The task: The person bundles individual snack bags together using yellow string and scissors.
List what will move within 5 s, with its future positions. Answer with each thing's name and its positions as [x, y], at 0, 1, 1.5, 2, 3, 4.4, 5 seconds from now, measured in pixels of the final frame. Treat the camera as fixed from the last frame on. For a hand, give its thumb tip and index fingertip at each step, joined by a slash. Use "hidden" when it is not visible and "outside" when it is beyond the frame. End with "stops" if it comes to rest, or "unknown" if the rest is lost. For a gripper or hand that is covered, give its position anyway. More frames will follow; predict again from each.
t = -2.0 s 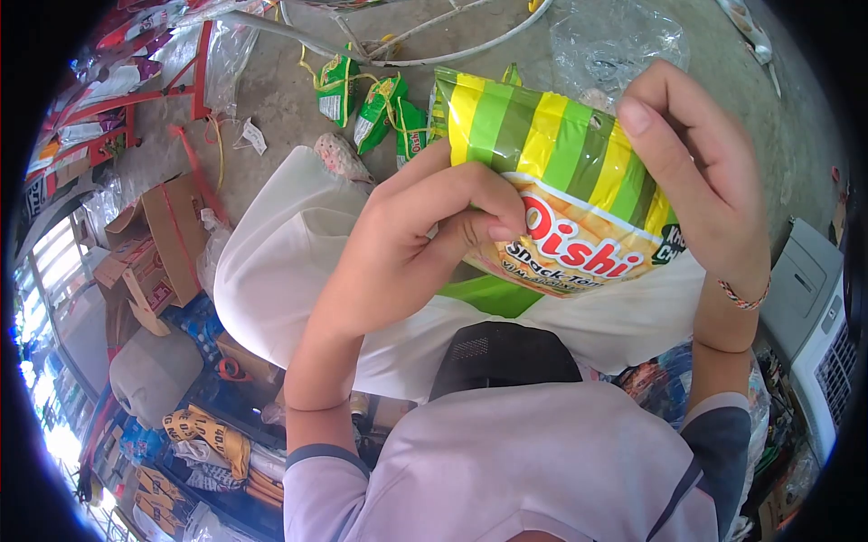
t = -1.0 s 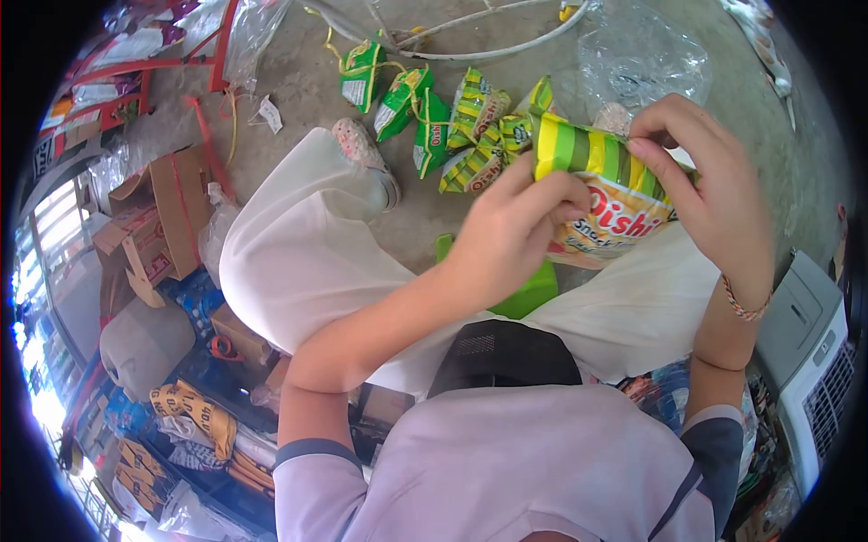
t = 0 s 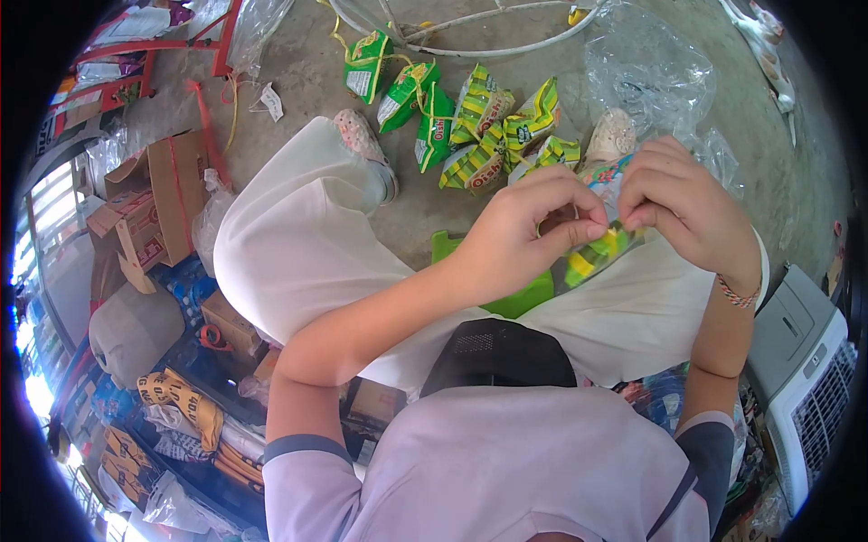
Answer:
yellow-green striped Oishi snack bag: [604, 233] [585, 229] [576, 236] [592, 212] [550, 189] [528, 177] [517, 187]
yellow plastic string: [391, 57] [391, 57] [391, 57] [391, 57] [391, 57] [433, 61] [419, 53]
left hand: [592, 233]/[591, 219] [582, 213]/[587, 202] [584, 206]/[585, 191] [577, 220]/[587, 196] [580, 289]/[595, 283] [460, 70]/[432, 56] [434, 64]/[404, 50]
right hand: [638, 221]/[643, 212] [621, 201]/[625, 169] [612, 207]/[615, 174] [597, 188]/[602, 153] [565, 170]/[551, 155] [518, 178]/[541, 136] [517, 171]/[529, 150]

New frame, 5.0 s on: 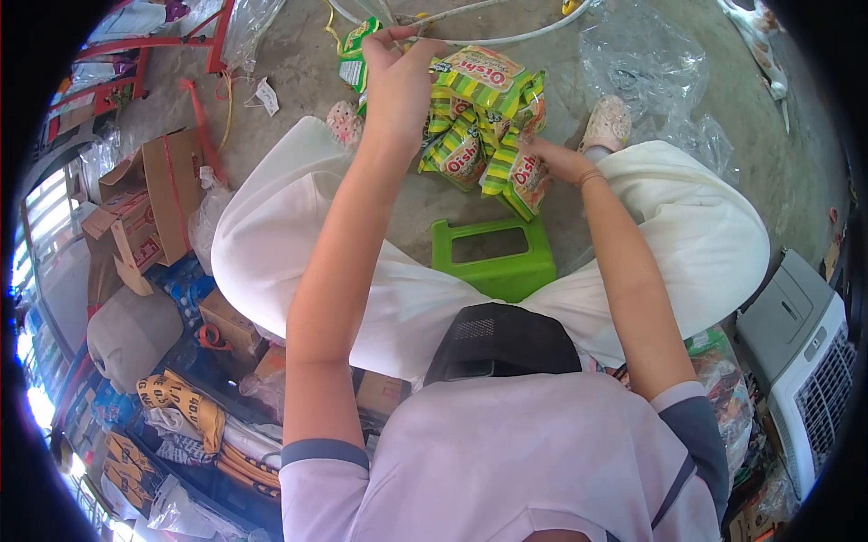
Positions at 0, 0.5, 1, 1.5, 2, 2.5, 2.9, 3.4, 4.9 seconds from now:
yellow-green striped Oishi snack bag: [517, 173] [514, 165] [507, 133] [534, 139] [601, 194] [610, 178] [603, 176] [591, 217] hidden
strung bunch of green snack bags: [464, 111] [467, 102] [460, 116] [473, 145] [511, 136] [520, 117] [518, 121] [519, 148] [448, 161]
yellow plastic string: [418, 41] [397, 33] [387, 35] [414, 85] [525, 116] [510, 99] [509, 110] [522, 130] [520, 127]
left hand: [439, 46]/[408, 34] [421, 30]/[387, 19] [402, 24]/[366, 21] [515, 161]/[486, 117] [532, 186]/[528, 154] [539, 170]/[529, 141] [538, 172]/[528, 149] [555, 195]/[542, 194] outside
right hand: [517, 156]/[527, 136] [528, 119]/[537, 90] [523, 149]/[521, 115] [546, 180]/[555, 140] [620, 249]/[618, 148] [630, 239]/[629, 160] [631, 220]/[635, 142] [606, 229]/[602, 159] [519, 158]/[504, 154]

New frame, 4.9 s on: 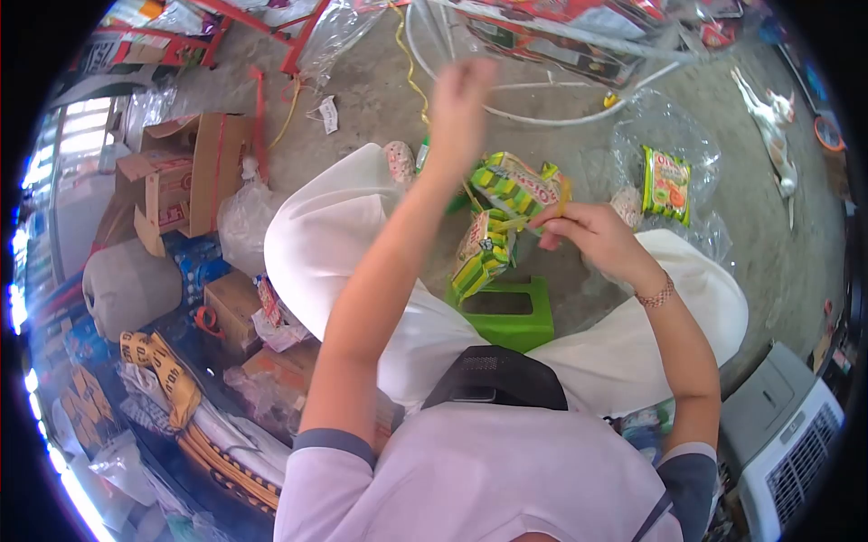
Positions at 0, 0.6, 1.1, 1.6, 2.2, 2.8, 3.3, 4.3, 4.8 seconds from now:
strung bunch of green snack bags: [499, 217] [531, 192] [543, 240] [537, 258] [552, 247] [534, 242] [536, 241] [538, 237] [528, 234]
yellow plastic string: [556, 203] [469, 160] [521, 175] [582, 209] [581, 199] [565, 228] [544, 231] [558, 217] [554, 220]
left hand: [488, 69]/[487, 67] [393, 107]/[410, 109] [511, 195]/[519, 200] [574, 232]/[572, 217] [562, 258]/[564, 235] [521, 244]/[518, 234] [504, 254]/[507, 229] [584, 235]/[581, 244] [584, 235]/[583, 253]
right hand: [551, 227]/[539, 221] [662, 168]/[661, 171] [657, 231]/[652, 229] [558, 250]/[547, 249] [582, 216]/[572, 229] [561, 247]/[551, 258] [545, 253]/[537, 265] [598, 229]/[597, 200] [568, 241]/[566, 215]

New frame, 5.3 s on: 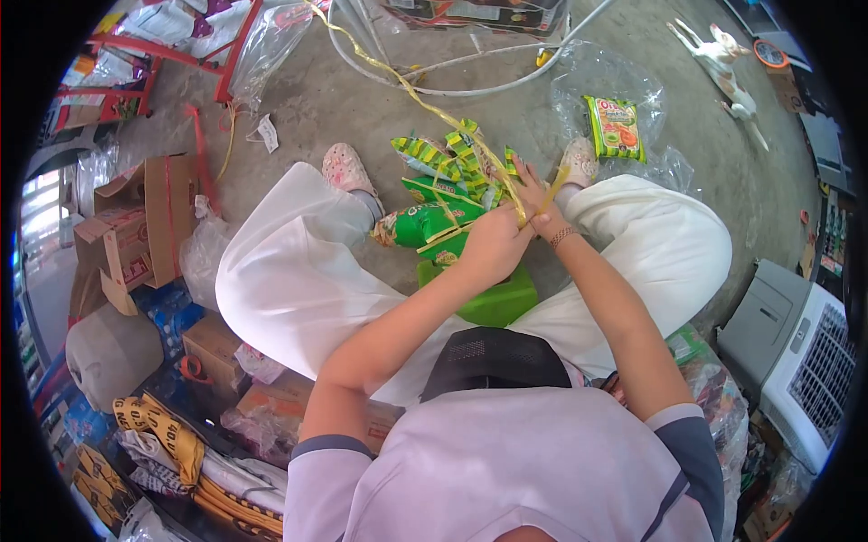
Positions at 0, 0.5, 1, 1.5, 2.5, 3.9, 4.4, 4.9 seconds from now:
strung bunch of green snack bags: [448, 196] [439, 193] [463, 186] [465, 185] [376, 202] [424, 194] [418, 178] [263, 187]
yellow plastic string: [518, 206] [468, 162] [499, 141] [503, 141] [411, 94] [432, 161] [320, 160] [56, 273]
left hand: [543, 220]/[530, 223] [492, 151]/[494, 169] [496, 156]/[494, 145] [496, 166]/[488, 155] [415, 129]/[405, 110] [456, 197]/[448, 196] [340, 188]/[339, 194] [53, 309]/[58, 301]
right hand: [503, 208]/[494, 176] [504, 176]/[500, 182] [487, 173]/[481, 173] [500, 149]/[487, 171] [552, 127]/[546, 113] [552, 178]/[552, 164] [627, 181]/[627, 160] [716, 192]/[711, 182]

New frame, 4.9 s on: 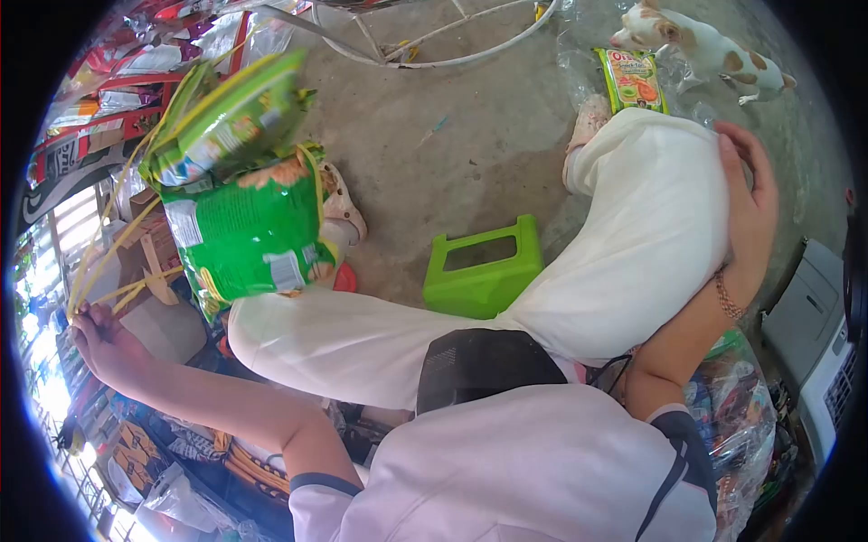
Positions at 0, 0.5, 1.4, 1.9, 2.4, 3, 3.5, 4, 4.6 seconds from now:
strung bunch of green snack bags: [244, 190] [303, 149] [364, 141] [367, 126] [375, 119] [413, 124] [383, 154] [357, 179] [346, 180]
yellow plastic string: [84, 287] [181, 181] [248, 144] [255, 134] [266, 113] [322, 139] [321, 167] [287, 178] [276, 175]
blue-handled scissors: hidden hidden hidden hidden [640, 171] [669, 257] [718, 187] [511, 237] [363, 207]
crumpled clear plastic wrapper: [646, 100] [646, 100] [698, 150] [708, 141] [677, 212] hidden hidden hidden hidden
left hand: [84, 313]/[88, 307] [181, 201]/[185, 202] [224, 163]/[232, 159] [227, 152]/[236, 151] [243, 128]/[248, 126] [296, 144]/[306, 141] [316, 166]/[316, 167] [289, 180]/[287, 182] [273, 181]/[290, 193]
right hand: [731, 141]/[724, 129] [623, 137]/[615, 128] [646, 170]/[664, 162] [626, 147]/[627, 137] [638, 192]/[640, 203] [643, 170]/[635, 174] [721, 188]/[717, 173] [483, 256]/[504, 236] [358, 203]/[393, 235]

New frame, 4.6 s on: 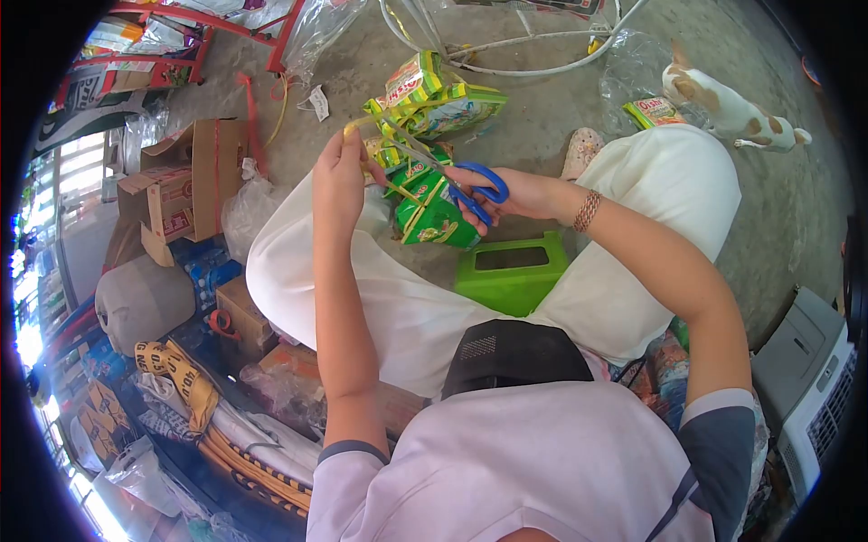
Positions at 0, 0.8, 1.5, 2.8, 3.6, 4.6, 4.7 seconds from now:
strung bunch of green snack bags: [434, 149] [434, 151] [434, 153] [499, 203] [492, 256] [626, 175] [611, 172]
yellow plastic string: [359, 126] [363, 125] [364, 112] [302, 188] [510, 177] [612, 100] [581, 109]
blue-handled scissors: [454, 176] [464, 167] [523, 174] hidden hidden hidden hidden
left hand: [357, 130]/[368, 149] [372, 133]/[359, 147] [354, 117]/[361, 132] [292, 190]/[301, 130] unknown
right hand: [452, 171]/[470, 214] [486, 195]/[495, 147] [537, 196]/[549, 165] [642, 131]/[595, 135] [675, 55]/[671, 49] [639, 148]/[644, 30] [605, 162]/[607, 57]

